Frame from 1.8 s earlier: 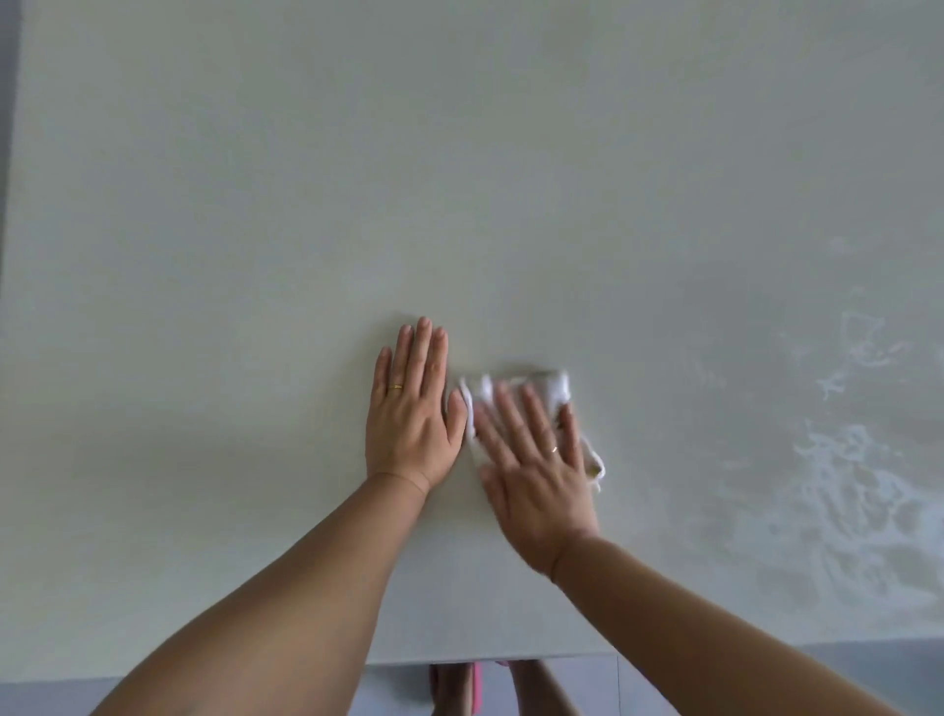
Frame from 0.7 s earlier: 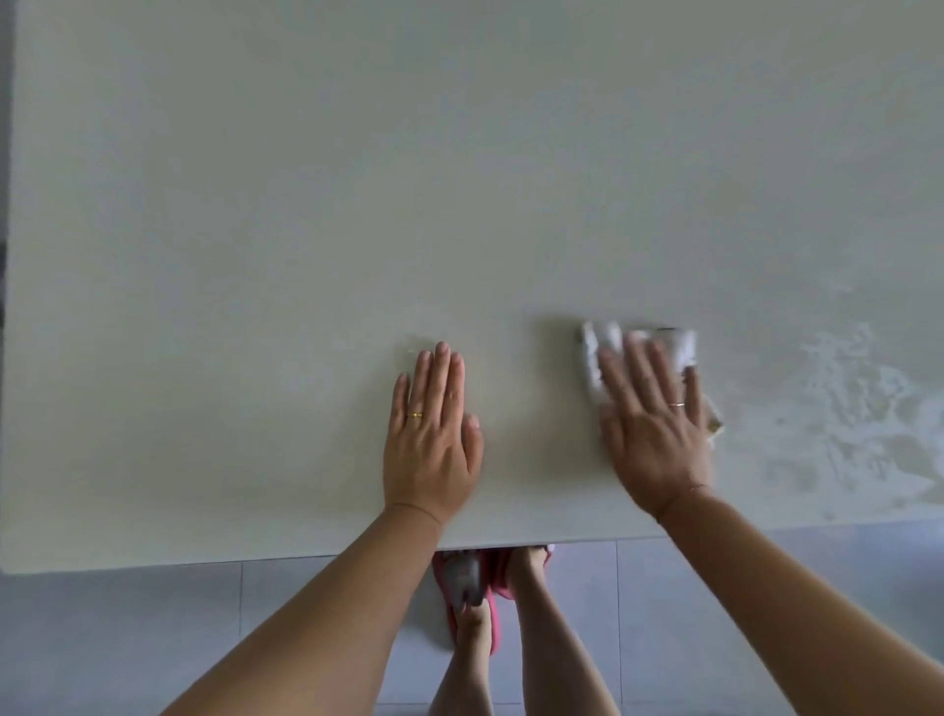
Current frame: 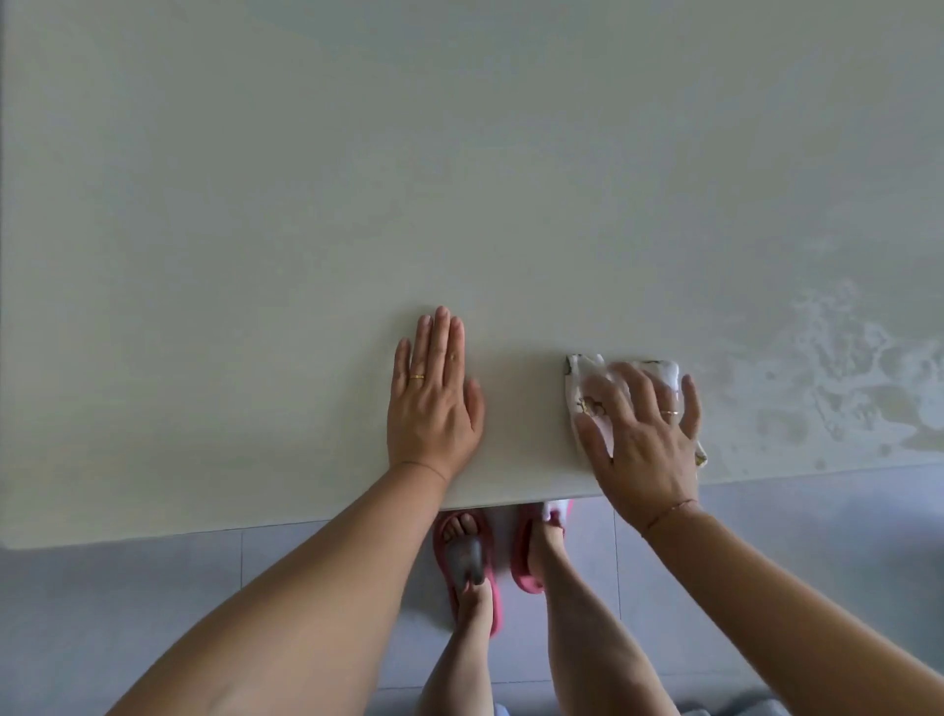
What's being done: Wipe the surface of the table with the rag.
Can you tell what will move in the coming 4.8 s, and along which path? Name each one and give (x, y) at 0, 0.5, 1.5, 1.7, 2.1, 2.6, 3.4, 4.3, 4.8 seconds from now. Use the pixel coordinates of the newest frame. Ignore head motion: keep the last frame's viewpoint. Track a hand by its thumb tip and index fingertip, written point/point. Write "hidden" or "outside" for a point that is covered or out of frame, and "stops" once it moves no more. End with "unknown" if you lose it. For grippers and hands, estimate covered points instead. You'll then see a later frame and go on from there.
white patterned rag: (630, 412) (584, 451) (743, 408) (806, 366) (809, 309) (782, 270) (764, 185) (740, 101) (736, 59)
left hand: (465, 378)/(448, 322) (467, 376)/(450, 322) (606, 378)/(572, 328) (604, 379)/(570, 327) (602, 376)/(566, 324) (612, 361)/(574, 317) (626, 250)/(591, 203) (618, 254)/(590, 207) (635, 106)/(592, 60)
right hand: (585, 411)/(592, 385) (554, 472)/(538, 420) (712, 434)/(688, 383) (757, 366)/(774, 314) (768, 309)/(784, 256) (728, 270)/(760, 219) (721, 190)/(732, 144) (700, 105)/(712, 56) (694, 56)/(712, 7)

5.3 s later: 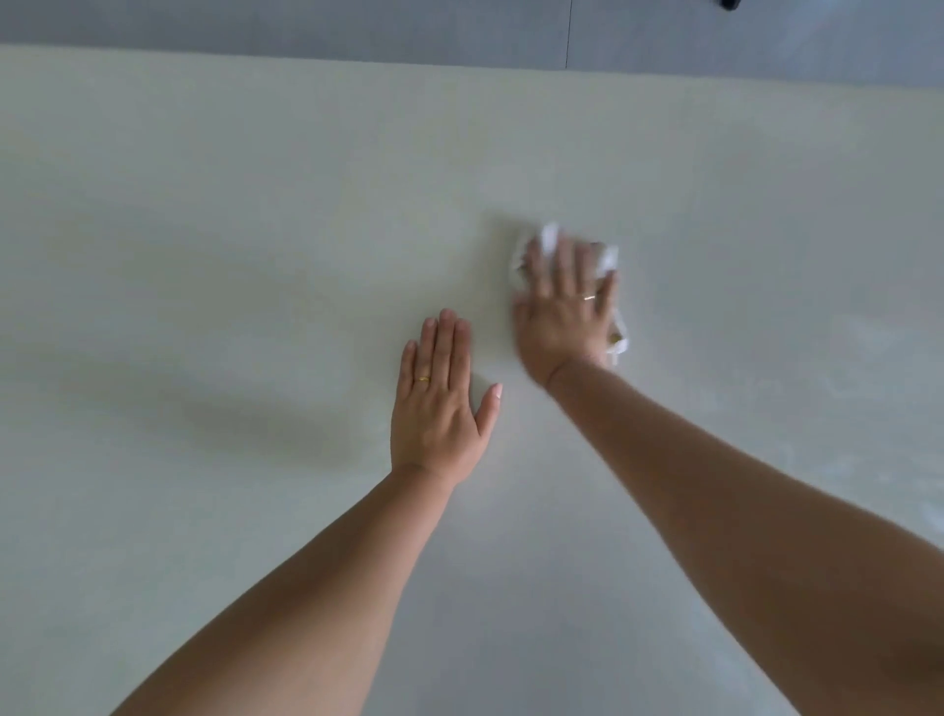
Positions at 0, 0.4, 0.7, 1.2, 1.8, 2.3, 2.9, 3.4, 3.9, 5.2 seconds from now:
white patterned rag: (569, 291) (603, 242) (621, 200) (621, 144) (480, 127) (571, 134) (689, 145) (746, 234) (798, 321) (804, 534)
left hand: (492, 380)/(454, 326) (492, 382)/(459, 328) (518, 297)/(479, 243) (524, 284)/(482, 230) (521, 286)/(481, 232) (522, 289)/(485, 233) (524, 287)/(480, 234) (616, 367)/(585, 311) (619, 365)/(582, 306) (612, 497)/(591, 435)
right hand: (524, 291)/(537, 236) (558, 236)/(572, 188) (583, 201)/(584, 152) (588, 139)/(600, 93) (447, 133)/(440, 87) (532, 144)/(532, 96) (654, 150)/(651, 103) (707, 241)/(707, 193) (755, 319)/(769, 271) (757, 520)/(789, 470)

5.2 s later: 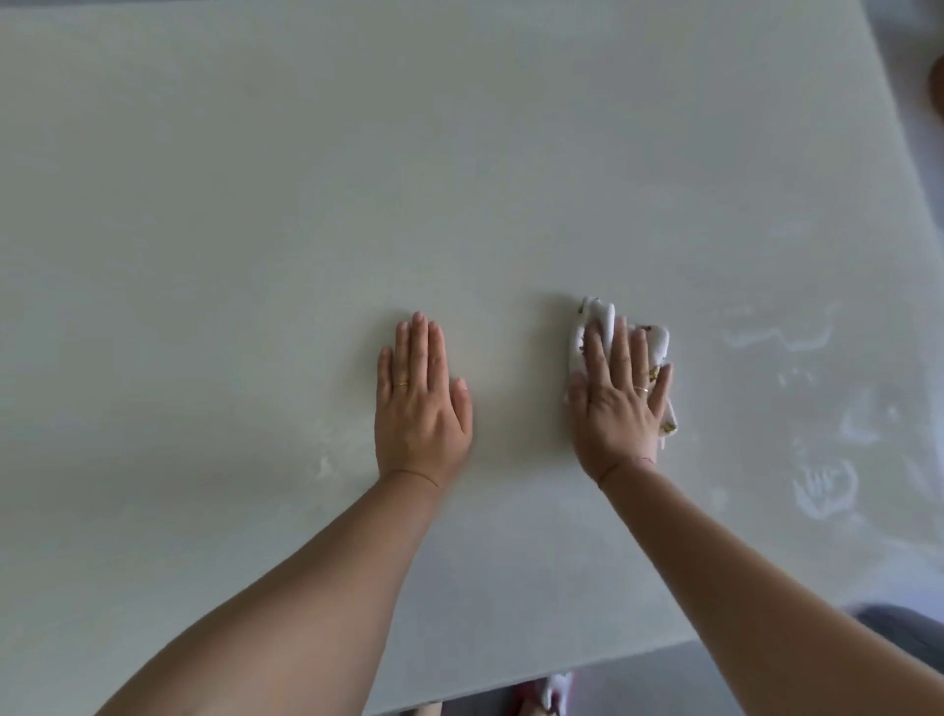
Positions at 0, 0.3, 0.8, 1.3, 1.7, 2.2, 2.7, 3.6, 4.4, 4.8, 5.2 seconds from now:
white patterned rag: (621, 371) (602, 428) (658, 481) (702, 536) (702, 581) (761, 557) (792, 545) (737, 434) (747, 471) (718, 451) (689, 443)
left hand: (453, 378)/(426, 327) (448, 380)/(423, 326) (484, 518)/(456, 462) (480, 517)/(456, 462) (480, 521)/(453, 463) (481, 521)/(453, 462) (498, 520)/(466, 457) (588, 470)/(551, 418) (622, 420)/(658, 428) (690, 400)/(666, 406) (662, 407)/(628, 369)
right hand: (585, 370)/(601, 319) (565, 442)/(555, 390) (616, 495)/(616, 436) (663, 543)/(673, 485) (664, 597)/(656, 537) (723, 566)/(730, 506) (759, 551)/(760, 493) (684, 467)/(694, 397) (777, 470)/(733, 449) (749, 434)/(755, 447) (746, 442)/(747, 414)

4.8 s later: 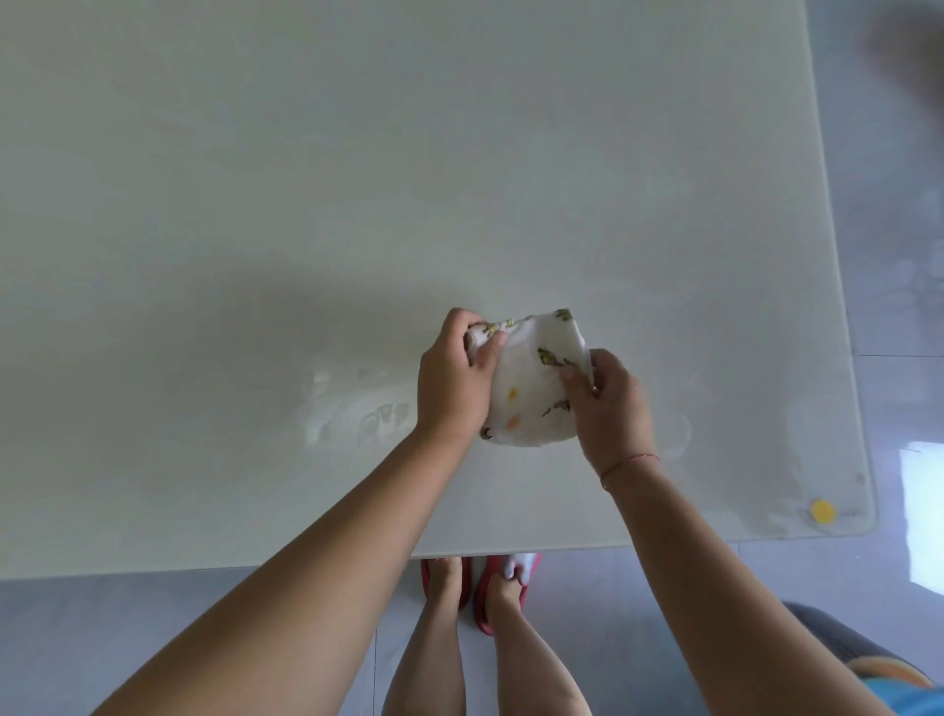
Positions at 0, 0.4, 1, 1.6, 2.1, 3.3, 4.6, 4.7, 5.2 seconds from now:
white patterned rag: (529, 378) (514, 371) (517, 352) (574, 260) (568, 225) (560, 112) outside (537, 4) outside
left hand: (503, 324)/(485, 330) (491, 334)/(466, 296) (433, 269)/(407, 226) (423, 247)/(405, 203) (422, 248)/(405, 208) (432, 215)/(424, 183) (455, 125)/(429, 86) stops
right hand: (567, 368)/(568, 380) (569, 378)/(575, 352) (463, 375)/(471, 319) (534, 263)/(541, 215) (517, 225)/(536, 173) (530, 125)/(522, 74) outside (495, 4)/outside outside

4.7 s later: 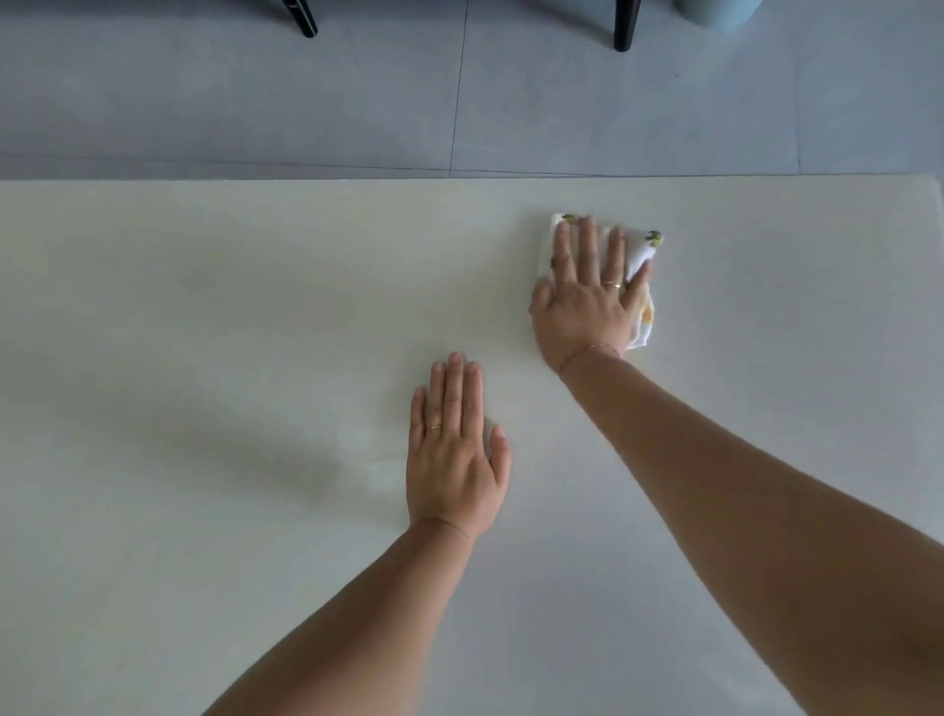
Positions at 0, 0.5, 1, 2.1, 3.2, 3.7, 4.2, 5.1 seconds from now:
white patterned rag: (597, 282) (542, 247) (580, 261) (784, 386) (688, 649) outside outside outside
left hand: (491, 426)/(464, 369) (489, 427)/(464, 370) (490, 427)/(465, 370) (583, 506)/(547, 446) (578, 508)/(549, 446) (581, 536)/(548, 473) outside/(609, 672) outside/(612, 673)
right hand: (546, 281)/(562, 225) (502, 254)/(502, 199) (546, 280)/(531, 226) (734, 390)/(753, 329) (650, 679)/(641, 604) outside/(727, 652) outside outside

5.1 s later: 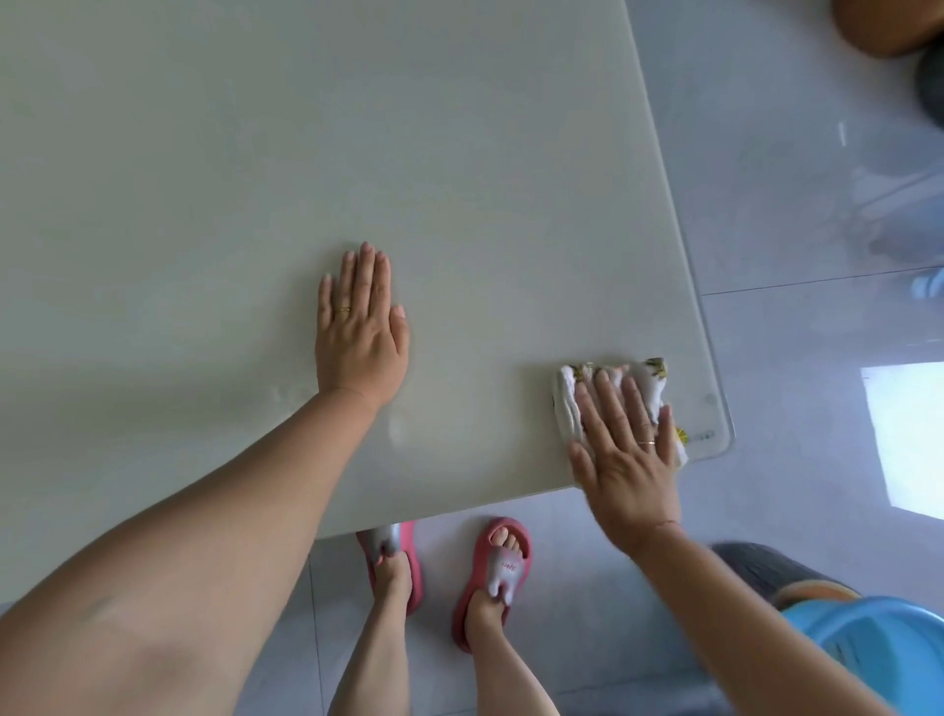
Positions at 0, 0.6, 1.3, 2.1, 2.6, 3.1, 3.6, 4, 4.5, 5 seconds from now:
white patterned rag: (617, 418) (645, 424) (666, 336) (600, 244) (637, 169) (606, 77) (600, 12) outside outside outside
left hand: (391, 306)/(376, 257) (495, 305)/(459, 257) (495, 305)/(457, 260) (493, 306)/(456, 266) (493, 190)/(473, 141) (473, 124)/(444, 85) (477, 123)/(447, 91) (484, 22)/outside outside (483, 9)/outside
right hand: (578, 433)/(591, 378) (590, 433)/(616, 381) (623, 356)/(632, 299) (563, 275)/(561, 221) (603, 192)/(605, 139) (571, 104)/(569, 50) (571, 24)/outside (555, 12)/outside outside outside

